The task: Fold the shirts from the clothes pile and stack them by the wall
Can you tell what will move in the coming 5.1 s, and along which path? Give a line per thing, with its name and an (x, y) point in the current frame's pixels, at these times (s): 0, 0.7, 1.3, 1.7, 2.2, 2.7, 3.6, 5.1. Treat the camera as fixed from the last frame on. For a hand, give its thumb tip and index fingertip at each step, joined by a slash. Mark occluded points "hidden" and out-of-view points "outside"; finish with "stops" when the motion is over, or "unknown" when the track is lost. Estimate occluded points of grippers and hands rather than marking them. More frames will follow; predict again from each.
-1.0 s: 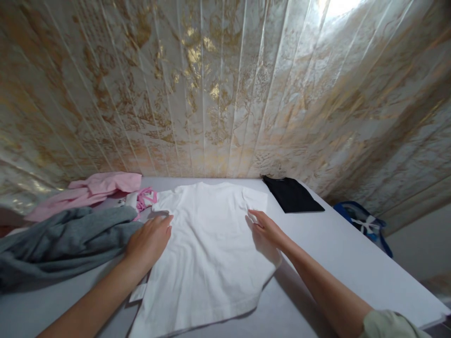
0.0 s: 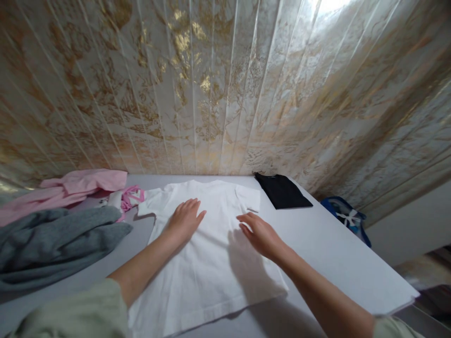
white T-shirt: (209, 240) (197, 235) (198, 230) stops
left hand: (201, 212)/(199, 204) (187, 207)/(186, 197) (188, 186)/(187, 180) (179, 194)/(178, 187) (211, 264)/(217, 241) (189, 285)/(197, 255) (223, 218)/(221, 205) (221, 218)/(221, 206)
right hand: (242, 224)/(237, 221) (204, 198)/(206, 189) (211, 192)/(215, 184) (220, 191)/(224, 183) (222, 192)/(225, 185) (204, 229)/(204, 212) (254, 237)/(247, 229) (231, 190)/(229, 186)

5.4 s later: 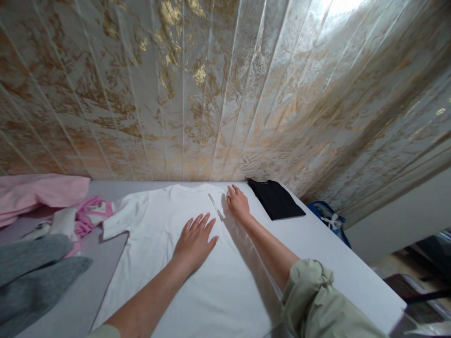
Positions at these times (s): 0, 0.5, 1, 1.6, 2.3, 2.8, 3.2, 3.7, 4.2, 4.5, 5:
white T-shirt: (183, 252) (183, 252) (184, 250) (196, 245) (195, 245) (199, 246) (197, 245) (192, 247) (190, 250) (190, 251) (186, 248)
left hand: (215, 237)/(215, 221) (214, 237)/(215, 222) (214, 237)/(215, 222) (230, 190)/(226, 188) (229, 187)/(227, 190) (221, 188)/(226, 187) (229, 196)/(233, 193) (226, 195)/(230, 188) (228, 225)/(229, 214) (228, 225)/(230, 215) (219, 218)/(222, 218)
right hand: (229, 198)/(228, 189) (232, 197)/(231, 188) (234, 228)/(232, 214) (241, 217)/(237, 213) (241, 217)/(238, 218) (239, 217)/(236, 215) (239, 216)/(238, 218) (241, 214)/(239, 218) (236, 218)/(232, 210) (231, 210)/(229, 206) (228, 199)/(225, 190)

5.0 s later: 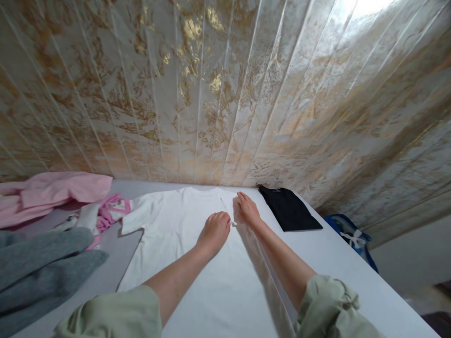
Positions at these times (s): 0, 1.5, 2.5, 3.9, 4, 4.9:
white T-shirt: (194, 252) (194, 252) (195, 261) (205, 257) (205, 258) (210, 256)
left hand: (228, 223)/(231, 224) (225, 224)/(232, 214) (223, 230)/(220, 214) (144, 206)/(142, 204) (143, 205)/(142, 203) (175, 195)/(171, 194)
right hand: (238, 205)/(235, 195) (236, 217)/(233, 222) (225, 209)/(229, 199) (162, 230)/(168, 211) (162, 231)/(168, 212) (192, 208)/(199, 192)

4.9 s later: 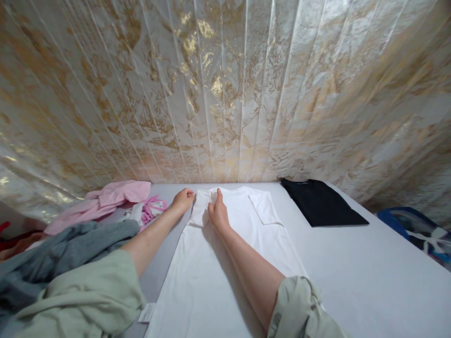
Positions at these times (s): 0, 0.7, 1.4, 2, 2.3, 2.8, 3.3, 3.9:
left hand: (197, 193)/(194, 192) (195, 192)/(196, 191) (202, 203)/(204, 193) (208, 206)/(209, 197) (212, 208)/(210, 198) (219, 213)/(214, 200) (239, 221)/(232, 206) (254, 236)/(248, 216)
right hand: (211, 204)/(217, 189) (212, 209)/(209, 210) (208, 209)/(209, 199) (245, 200)/(246, 193) (256, 212)/(258, 201) (254, 211)/(256, 200) stops

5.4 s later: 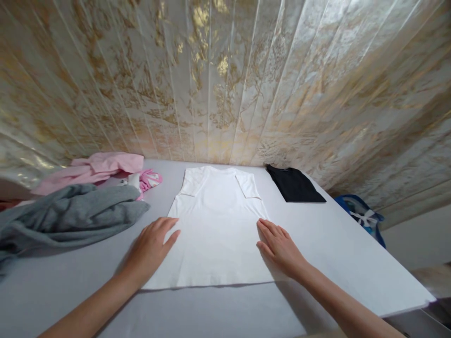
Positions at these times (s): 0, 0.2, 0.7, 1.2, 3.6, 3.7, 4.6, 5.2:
white T-shirt: (219, 217) (219, 217) (219, 219) (216, 217) (230, 215) stops
left hand: (178, 232)/(179, 224) (155, 236)/(151, 240) (155, 242)/(149, 252) (164, 239)/(162, 233) (207, 169)/(204, 168) (211, 167)/(207, 165) (208, 168)/(204, 166) (208, 171)/(203, 170)
right hand: (260, 239)/(255, 223) (251, 216)/(245, 210) (179, 182)/(187, 177) (187, 178)/(189, 176) (215, 180)/(212, 180) stops

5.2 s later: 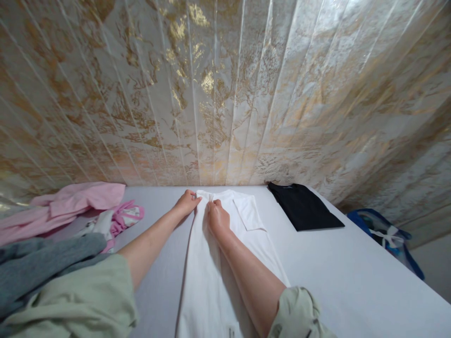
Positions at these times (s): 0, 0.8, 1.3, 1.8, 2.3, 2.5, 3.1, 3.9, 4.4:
white T-shirt: (230, 253) (228, 256) (230, 260) (231, 260) (232, 266) (232, 268) (232, 258) (222, 254) (217, 253)
left hand: (201, 198)/(196, 196) (203, 216)/(205, 205) (210, 277)/(212, 248) outside/(225, 321) (214, 306)/(212, 267) (211, 300)/(210, 266) (249, 227)/(245, 212) (210, 197)/(222, 194) (208, 206)/(216, 199)
right hand: (212, 211)/(208, 210) (213, 210)/(210, 209) (214, 209)/(210, 207) (214, 210)/(211, 207) (215, 207)/(212, 203) (245, 203)/(242, 198) (256, 214)/(260, 216) (225, 209)/(226, 204) (223, 216)/(223, 210)

